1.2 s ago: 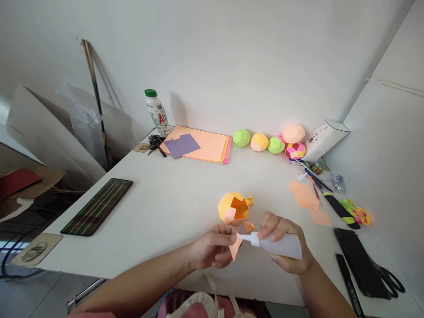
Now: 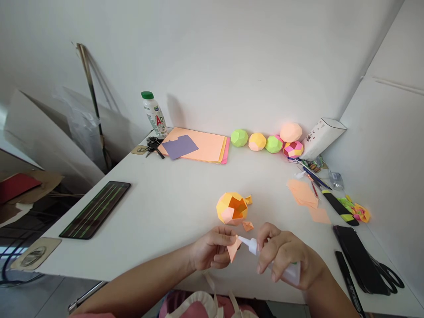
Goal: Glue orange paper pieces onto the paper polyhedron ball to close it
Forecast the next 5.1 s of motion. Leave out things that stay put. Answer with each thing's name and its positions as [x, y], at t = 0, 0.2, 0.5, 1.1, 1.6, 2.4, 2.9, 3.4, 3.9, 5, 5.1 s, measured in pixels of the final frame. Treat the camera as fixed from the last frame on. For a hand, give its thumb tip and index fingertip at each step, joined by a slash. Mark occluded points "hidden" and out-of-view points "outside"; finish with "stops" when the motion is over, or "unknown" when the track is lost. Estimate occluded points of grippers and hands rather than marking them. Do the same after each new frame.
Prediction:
white glue bottle with yellow label: [276, 261] [276, 262] [281, 260] [278, 226] [268, 219] [269, 221] [270, 224] [264, 220] [265, 219] [271, 227] [271, 222]
right hand: [282, 285]/[278, 288] [283, 289]/[279, 290] [281, 281]/[279, 283] [282, 245]/[272, 221] [271, 220]/[262, 213] [268, 221]/[263, 216] [270, 229]/[264, 220] [267, 218]/[258, 217] [269, 215]/[261, 213] [274, 232]/[263, 223] [279, 224]/[265, 217]

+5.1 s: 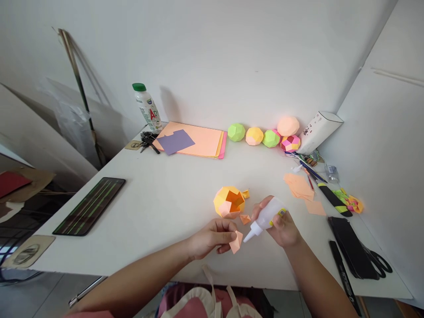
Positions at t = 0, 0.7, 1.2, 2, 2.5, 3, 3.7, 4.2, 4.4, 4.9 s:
white glue bottle with yellow label: [268, 215] [268, 203] [266, 211] [266, 212] [261, 215] [260, 217] [262, 220] [263, 222] [261, 222] [266, 209]
folded light orange paper piece: [236, 242] [224, 209] [227, 213] [229, 218] [234, 223] [235, 222] stops
left hand: [240, 236]/[231, 244] [216, 225]/[222, 227] [220, 226]/[225, 227] [220, 224]/[228, 229] [228, 225]/[234, 231] [230, 225]/[237, 229] [232, 227]/[242, 231] [232, 227]/[242, 228] [231, 227]/[241, 229] [232, 226]/[245, 225]
right hand: [275, 216]/[262, 210] [273, 199]/[266, 194] [263, 217]/[263, 204] [264, 216]/[262, 204] [256, 221]/[256, 209] [254, 226]/[255, 211] [256, 229]/[257, 212] [255, 231]/[257, 215] [255, 232]/[256, 216] [264, 212]/[263, 202]

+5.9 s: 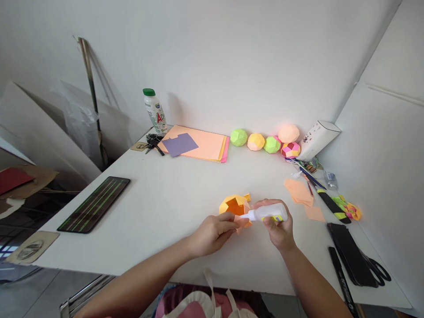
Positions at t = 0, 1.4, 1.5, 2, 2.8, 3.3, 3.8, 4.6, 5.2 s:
white glue bottle with yellow label: [268, 213] [276, 190] [278, 188] [274, 192] [275, 209] [261, 235] [255, 239] [258, 237] [266, 223]
folded light orange paper piece: [240, 225] [230, 225] [230, 225] [220, 200] [217, 200] [223, 204] stops
left hand: [232, 229]/[244, 230] [224, 232]/[230, 236] [224, 231]/[229, 234] [218, 197]/[212, 208] [216, 194]/[212, 206] [222, 198]/[215, 211] stops
right hand: [264, 216]/[264, 206] [288, 189]/[282, 187] [288, 189]/[283, 187] [285, 191]/[281, 189] [275, 212]/[275, 202] [254, 239]/[261, 228] [250, 239]/[251, 236] [252, 239]/[255, 235] [262, 229]/[266, 217]

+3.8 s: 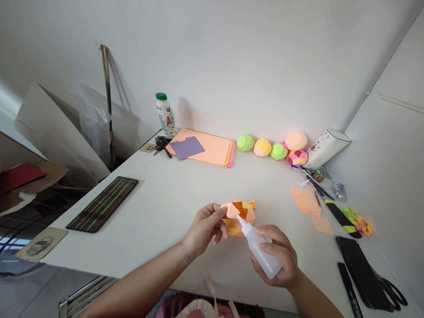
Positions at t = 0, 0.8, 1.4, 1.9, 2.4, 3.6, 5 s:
white glue bottle with yellow label: [263, 251] [266, 249] [274, 234] [281, 199] [282, 203] stops
folded light orange paper piece: [231, 210] [231, 211] [231, 211] [231, 212] [235, 224] [258, 212] [259, 222]
left hand: [228, 206]/[221, 218] [230, 207]/[221, 219] [230, 206]/[220, 218] [229, 207]/[219, 218] [235, 218]/[223, 226] [236, 231]/[225, 217] [227, 206]/[247, 219]
right hand: [257, 250]/[260, 247] [260, 251]/[264, 247] [270, 240]/[275, 228] [278, 204]/[291, 211] [276, 204]/[280, 210] [262, 210]/[252, 206] [263, 226]/[261, 229]

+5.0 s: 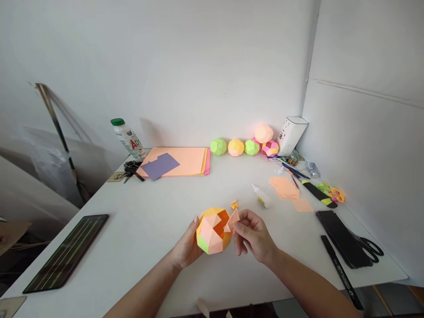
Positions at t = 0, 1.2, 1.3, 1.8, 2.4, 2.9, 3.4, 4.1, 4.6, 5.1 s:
white glue bottle with yellow label: [262, 197] [262, 197] [259, 194] [262, 192] [244, 220] [244, 225] [244, 225] [242, 227] [258, 191] [261, 191]
open orange paper polyhedron ball: [214, 231] [198, 216] [200, 218] [199, 214] [205, 219] [206, 220] [205, 219] [206, 220] [198, 220] [195, 226]
folded light orange paper piece: [233, 220] [218, 244] stops
left hand: [199, 213]/[225, 219] [181, 201]/[207, 205] [185, 202]/[209, 206] [189, 202]/[205, 201] [196, 204]/[216, 210] [195, 204]/[216, 212] [194, 204]/[214, 209] [194, 204]/[216, 211] [182, 213]/[207, 204] [180, 227]/[198, 199]
right hand: [235, 222]/[237, 226] [239, 215]/[239, 218] [253, 202]/[253, 197] [260, 195]/[262, 187] [245, 222]/[246, 213] [244, 229]/[246, 218] [247, 229]/[248, 217] [246, 231]/[248, 219] [260, 194]/[258, 192] [256, 198]/[260, 190]

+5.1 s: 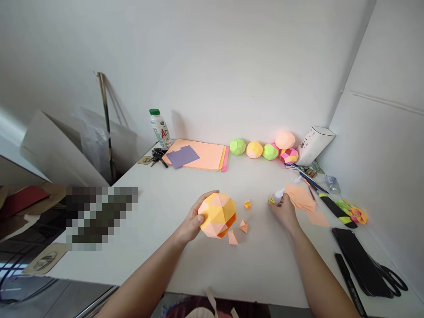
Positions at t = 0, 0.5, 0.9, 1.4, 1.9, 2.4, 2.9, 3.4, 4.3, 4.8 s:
open orange paper polyhedron ball: [217, 216] [222, 217] [229, 223] [230, 223] [218, 207] [215, 199] [222, 209] [227, 217] [230, 223] [229, 222]
folded light orange paper piece: [233, 238] [233, 238] [233, 238] [233, 238] [233, 238] [233, 237] [247, 229] [251, 220] [243, 226] [242, 225]
left hand: [204, 214]/[219, 193] [210, 209]/[224, 198] [220, 208]/[238, 214] [220, 202]/[242, 219] [209, 193]/[226, 201] [202, 191]/[220, 191] [213, 194]/[230, 201] [220, 200]/[236, 210] [224, 204]/[239, 217] [223, 203]/[238, 215]
right hand: [269, 203]/[274, 196] [252, 245]/[246, 240] [234, 248]/[231, 246] [234, 237]/[236, 243] [255, 216]/[253, 219] [233, 236]/[238, 248] [249, 230]/[246, 235] [253, 220]/[252, 224] [246, 225]/[245, 233] [247, 225]/[247, 233]

